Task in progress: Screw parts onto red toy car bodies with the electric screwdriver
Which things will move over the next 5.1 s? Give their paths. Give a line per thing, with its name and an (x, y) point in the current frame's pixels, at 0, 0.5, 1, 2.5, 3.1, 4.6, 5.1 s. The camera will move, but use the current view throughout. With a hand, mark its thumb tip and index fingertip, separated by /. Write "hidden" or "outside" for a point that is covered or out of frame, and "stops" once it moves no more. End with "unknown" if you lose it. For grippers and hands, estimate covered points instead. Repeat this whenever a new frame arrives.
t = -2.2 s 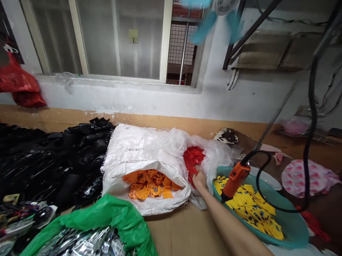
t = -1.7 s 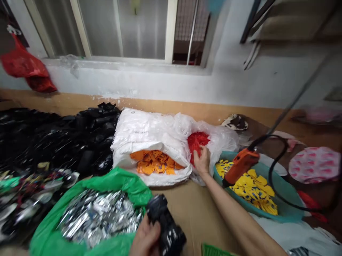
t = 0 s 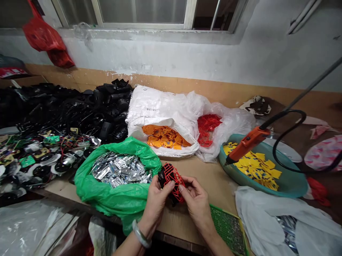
black toy car chassis: (170, 191) (167, 190) (173, 192) (172, 186) (176, 186) (176, 194) (169, 193)
red toy car cage frame: (174, 182) (173, 184) (179, 189) (174, 181) (178, 181) (177, 193) (170, 192)
left hand: (174, 180)/(169, 173) (173, 183)/(168, 176) (181, 188)/(174, 181) (173, 172)/(172, 173) (181, 174)/(179, 173) unknown
right hand: (179, 184)/(180, 178) (182, 179)/(181, 178) (184, 183)/(185, 185) (175, 200)/(181, 177) (179, 200)/(184, 184) (184, 184)/(181, 187) (170, 139)/(173, 136)

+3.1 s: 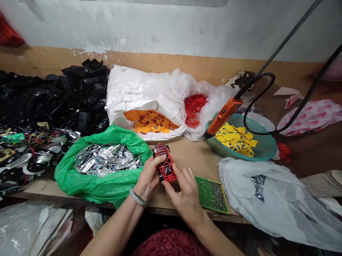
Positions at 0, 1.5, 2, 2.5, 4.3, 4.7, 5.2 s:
black toy car chassis: (164, 167) (165, 174) (157, 174) (149, 174) (170, 216) (160, 202) (159, 188)
red toy car cage frame: (165, 163) (166, 174) (158, 174) (149, 174) (160, 219) (161, 202) (153, 198)
orange toy car hood: hidden hidden hidden (159, 134) (171, 191) (166, 179) (165, 197)
right hand: (167, 179)/(170, 165) (172, 164)/(170, 168) (158, 124)/(160, 121) (163, 130)/(158, 127) (172, 183)/(165, 184) (173, 177)/(168, 168) (169, 195)/(166, 180)

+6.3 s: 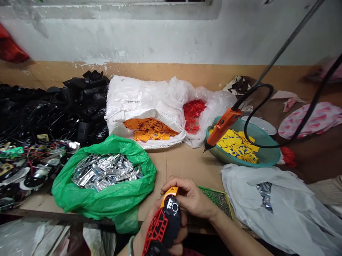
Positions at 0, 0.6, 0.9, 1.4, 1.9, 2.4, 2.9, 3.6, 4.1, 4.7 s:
black toy car chassis: (169, 228) (165, 215) (165, 214) (167, 213) (169, 217) (169, 217) (171, 215) (176, 224) (176, 224) (177, 233)
red toy car cage frame: (157, 232) (153, 212) (152, 209) (155, 208) (157, 210) (158, 210) (158, 209) (170, 228) (177, 223) (177, 229)
orange toy car hood: (169, 195) (172, 188) (169, 187) (166, 184) (175, 188) (175, 188) (175, 184) (177, 192) (176, 193) (179, 197)
orange electric screwdriver: (223, 127) (223, 127) (223, 127) (223, 127) (223, 127) (223, 127) (223, 127) (223, 127) (223, 127) (243, 131)
left hand: (168, 194)/(181, 220) (160, 220)/(165, 187) (158, 218)/(164, 186) (161, 215)/(164, 184) (165, 217)/(168, 186) (165, 214)/(166, 187) (169, 217)/(168, 185) (175, 195)/(178, 192) (174, 195)/(178, 191) (181, 197)/(180, 200)
right hand: (170, 198)/(163, 192) (165, 197)/(165, 193) (170, 184)/(162, 192) (169, 181)/(163, 190) (170, 193)/(166, 192) (171, 193)/(172, 189) (172, 192)/(175, 189) (181, 183)/(177, 178) (177, 193)/(177, 192) (219, 147)/(233, 136)

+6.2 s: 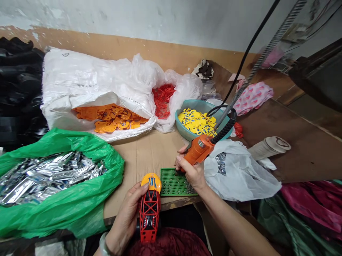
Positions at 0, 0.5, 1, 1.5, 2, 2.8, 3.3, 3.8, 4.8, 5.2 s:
orange electric screwdriver: (196, 154) hidden hidden hidden hidden hidden (159, 143) (192, 141) (196, 149) (196, 149)
left hand: (151, 184)/(152, 185) (151, 182)/(151, 179) (149, 182)/(151, 180) (147, 183)/(150, 179) (146, 183)/(149, 178) (148, 184)/(149, 181) (148, 183)/(149, 178) stops
right hand: (177, 156)/(180, 152) (174, 147)/(176, 142) (159, 149)/(162, 143) (160, 149)/(163, 144) (160, 150)/(163, 144) (160, 152)/(162, 146) (156, 155)/(160, 152) (171, 152)/(174, 147) (178, 154)/(181, 150) (178, 154)/(181, 150)

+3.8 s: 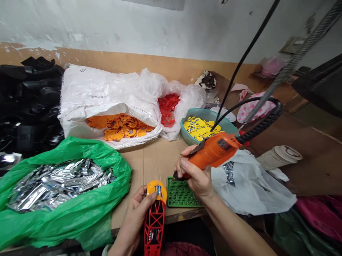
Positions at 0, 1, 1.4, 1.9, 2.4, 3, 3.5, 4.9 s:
black toy car chassis: (154, 229) (156, 226) (155, 225) (155, 221) (153, 221) (154, 220) (155, 218) (160, 222)
red toy car cage frame: (155, 224) (157, 222) (156, 221) (155, 218) (153, 218) (155, 217) (155, 215) (160, 218)
orange electric screwdriver: (210, 154) (206, 160) (206, 160) (221, 152) (205, 153) (203, 159) (211, 158) (205, 149)
right hand: (182, 161)/(184, 155) (187, 163)/(189, 159) (187, 163)/(189, 159) (192, 158)/(194, 153) (176, 163)/(177, 158) (172, 171)/(176, 166) (187, 163)/(190, 158) (174, 160)/(176, 153)

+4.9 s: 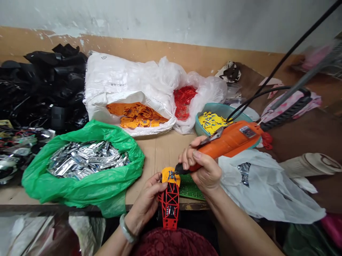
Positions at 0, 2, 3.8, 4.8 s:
black toy car chassis: (170, 206) (178, 175) hidden (176, 177)
red toy car cage frame: (170, 203) (179, 173) hidden (174, 176)
orange toy car hood: (170, 176) (170, 152) hidden (165, 154)
orange electric screwdriver: (224, 144) (219, 107) stops
silver trim piece: hidden hidden (262, 169) (184, 162)
left hand: (169, 184)/(168, 175) (178, 161)/(169, 155) unknown
right hand: (194, 151)/(195, 145) (189, 171)/(181, 160) (267, 167)/(264, 170) (192, 165)/(189, 167)

